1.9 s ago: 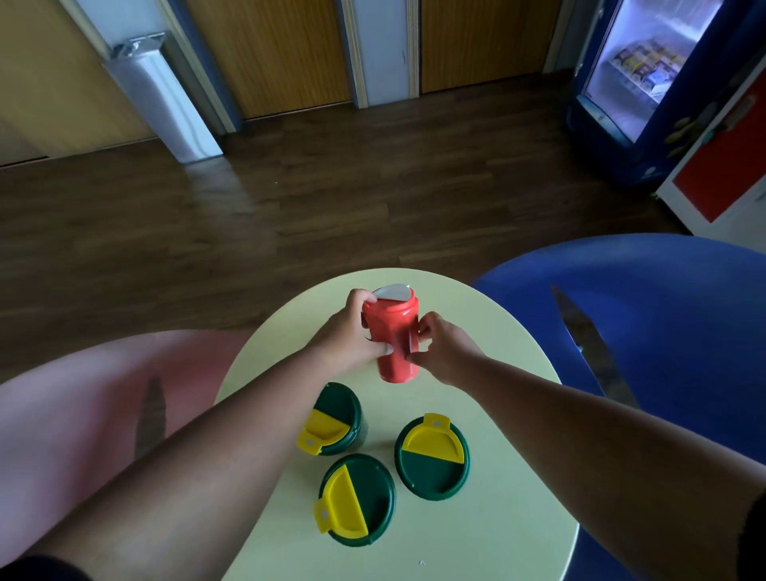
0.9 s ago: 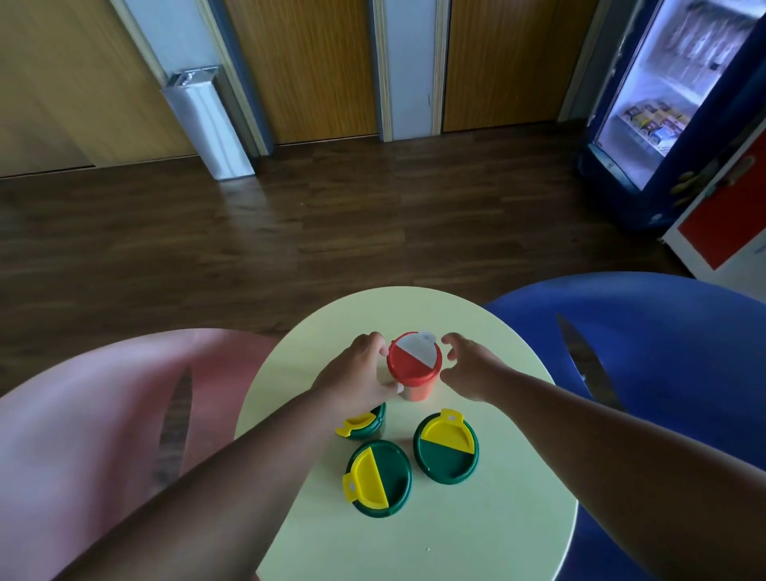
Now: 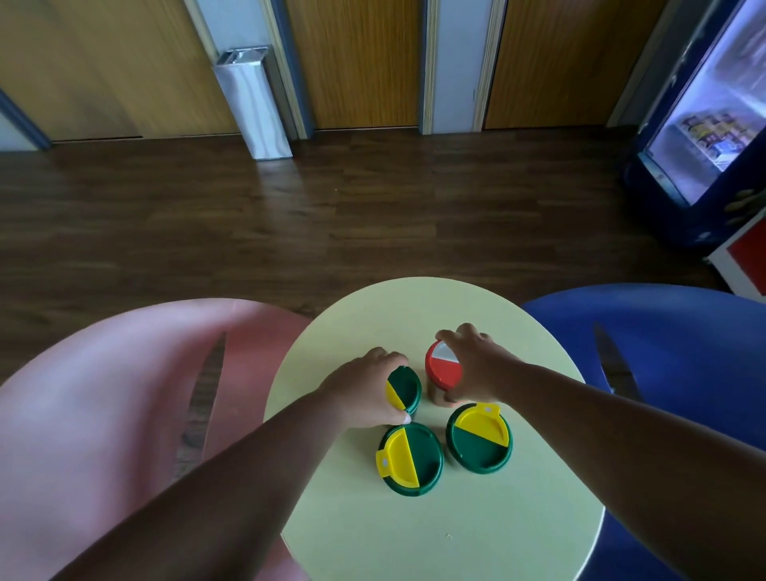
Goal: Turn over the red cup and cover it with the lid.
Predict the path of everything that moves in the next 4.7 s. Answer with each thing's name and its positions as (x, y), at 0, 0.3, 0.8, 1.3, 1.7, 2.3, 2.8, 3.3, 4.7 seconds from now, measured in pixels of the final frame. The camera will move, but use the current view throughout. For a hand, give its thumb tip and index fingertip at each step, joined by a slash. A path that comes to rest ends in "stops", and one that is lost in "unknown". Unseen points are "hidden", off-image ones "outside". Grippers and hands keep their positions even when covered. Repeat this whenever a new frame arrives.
left hand: (409, 416)/(408, 359) (391, 419)/(412, 361) (412, 410)/(390, 354) (406, 412)/(395, 355) (403, 410)/(401, 352) (400, 409)/(406, 352) (413, 410)/(414, 354) (407, 406)/(409, 350) (428, 502)/(425, 414)
right hand: (446, 400)/(438, 333) (449, 406)/(432, 337) (459, 355)/(450, 344) (459, 353)/(450, 344) (462, 350)/(457, 340) (463, 347)/(459, 337) (473, 343)/(467, 334) (466, 337)/(460, 329) (476, 428)/(455, 394)

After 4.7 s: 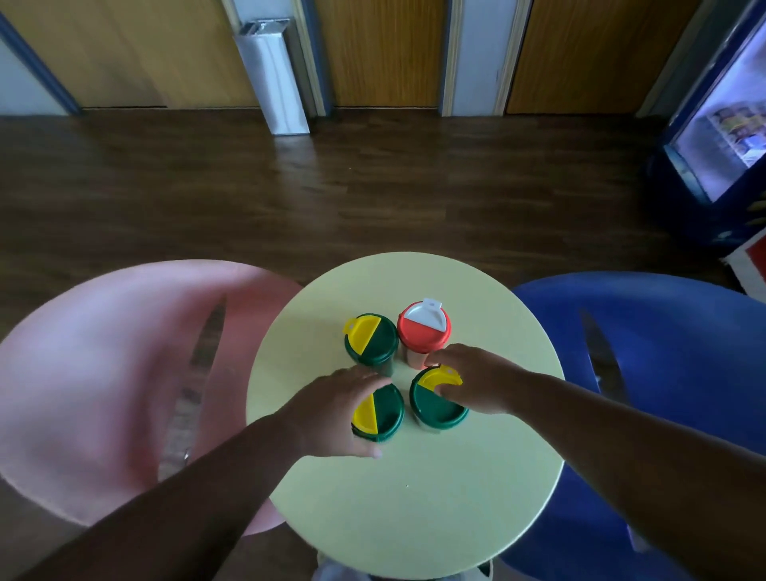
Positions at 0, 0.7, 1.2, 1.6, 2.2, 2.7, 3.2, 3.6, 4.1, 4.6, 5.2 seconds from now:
green cup with yellow flip lid: (377, 412) (386, 397) (386, 398) (385, 399) (386, 391) (388, 392) (394, 393) (393, 394) (390, 395) stops
green cup with yellow flip lid: (438, 399) (441, 394) (440, 391) (437, 393) (435, 379) (436, 381) (440, 378) stops
left hand: (382, 447)/(391, 372) (401, 426)/(383, 360) (405, 428)/(380, 361) (398, 430)/(382, 362) (404, 417)/(380, 360) (406, 419)/(381, 362) (413, 421)/(384, 364) (413, 422)/(383, 365) (415, 425)/(381, 365) (373, 329)/(350, 304) (370, 327)/(364, 312)
right hand: (435, 386)/(421, 356) (452, 366)/(439, 359) (442, 382)/(446, 352) (453, 420)/(426, 356) (428, 409)/(442, 351) (436, 413)/(442, 354) (436, 407)/(446, 345) (433, 409)/(447, 347) (432, 412)/(444, 345) (435, 365)/(454, 328) (448, 348)/(452, 321)

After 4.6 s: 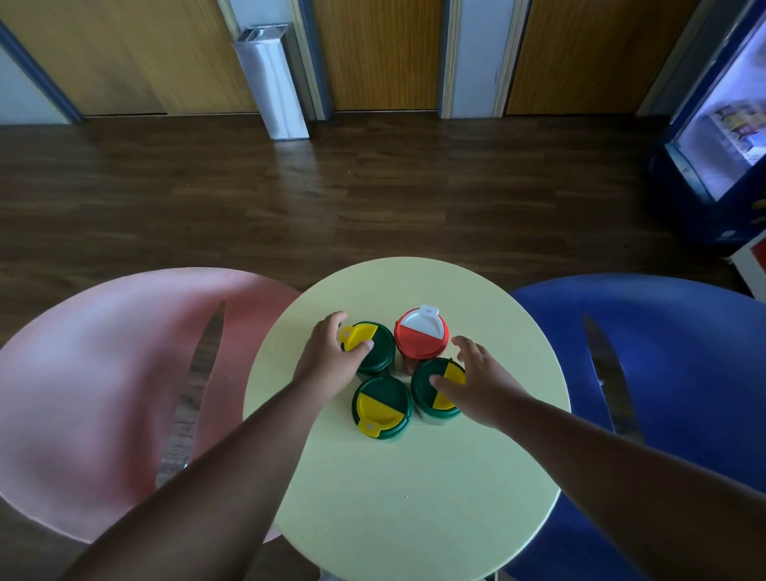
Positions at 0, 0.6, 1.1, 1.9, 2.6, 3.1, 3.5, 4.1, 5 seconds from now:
left hand: (369, 338)/(346, 313) (367, 336)/(360, 320) (366, 341)/(352, 318) (405, 435)/(388, 369) (413, 423)/(387, 364) (363, 340)/(360, 333) (361, 337)/(355, 331) stops
right hand: (432, 374)/(452, 336) (446, 356)/(450, 329) (452, 342)/(450, 321) (437, 421)/(455, 354) stops

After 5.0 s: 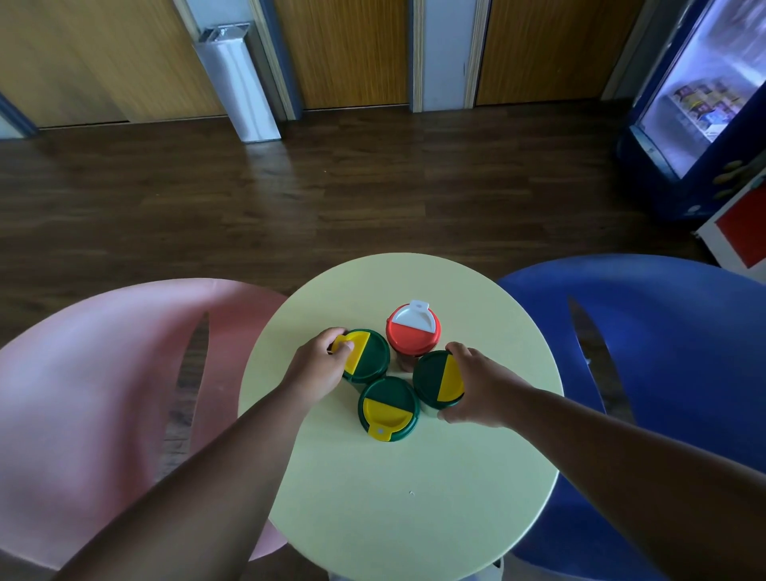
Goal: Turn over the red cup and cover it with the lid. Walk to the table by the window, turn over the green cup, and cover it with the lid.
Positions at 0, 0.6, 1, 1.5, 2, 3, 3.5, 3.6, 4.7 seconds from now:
left hand: (348, 338)/(344, 327) (351, 337)/(347, 324) (336, 339)/(327, 332) (111, 444)/(116, 437) outside unknown
right hand: (439, 416)/(447, 347) (433, 415)/(444, 339) (427, 334)/(427, 310) (216, 380)/(223, 368) outside outside unknown

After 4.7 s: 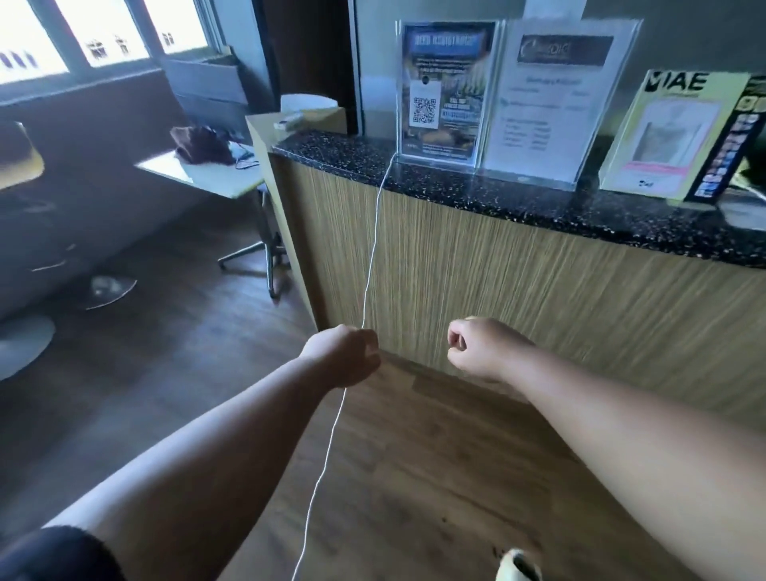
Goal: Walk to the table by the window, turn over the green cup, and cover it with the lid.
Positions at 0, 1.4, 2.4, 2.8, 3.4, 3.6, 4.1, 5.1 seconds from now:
left hand: (379, 357)/(375, 350) (146, 257)/(138, 265) (63, 199)/(56, 206) (23, 198)/(17, 205) outside outside outside outside
right hand: (453, 352)/(453, 351) (185, 236)/(187, 238) (97, 177)/(98, 177) (57, 178)/(60, 180) outside outside outside outside

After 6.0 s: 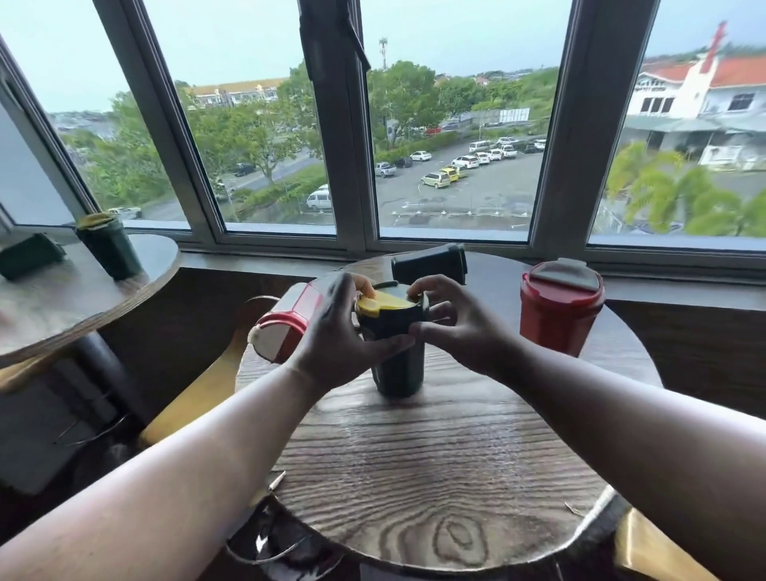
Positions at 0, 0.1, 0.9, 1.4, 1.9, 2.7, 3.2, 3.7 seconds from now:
red cup with white flip lid: (559, 310) (559, 310) (559, 310) (559, 310) (555, 326) (470, 336) stops
left hand: (412, 339)/(371, 298) (412, 346)/(372, 301) (411, 346)/(377, 292) (553, 286)/(528, 257) (604, 322)/(570, 257) (523, 329)/(469, 266) (527, 319)/(476, 254) (328, 267)/(314, 262)
right hand: (411, 330)/(407, 299) (409, 339)/(407, 303) (413, 340)/(407, 295) (569, 234)/(560, 207) (589, 319)/(555, 294) (500, 304)/(472, 301) (489, 299)/(471, 294) (393, 241)/(393, 218)

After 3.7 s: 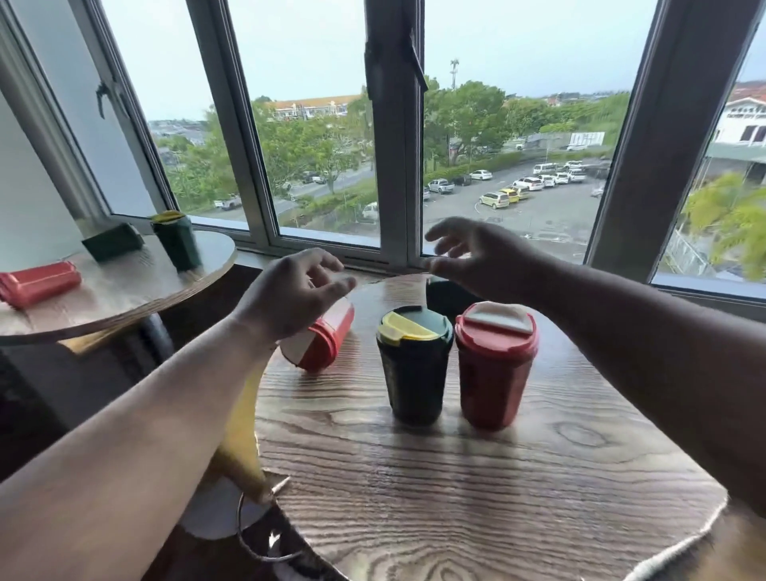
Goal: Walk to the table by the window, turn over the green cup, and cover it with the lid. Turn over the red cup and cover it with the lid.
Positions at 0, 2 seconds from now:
red cup with white flip lid: (321, 334) (392, 330)
left hand: (354, 281)/(342, 275) (403, 275)/(398, 291)

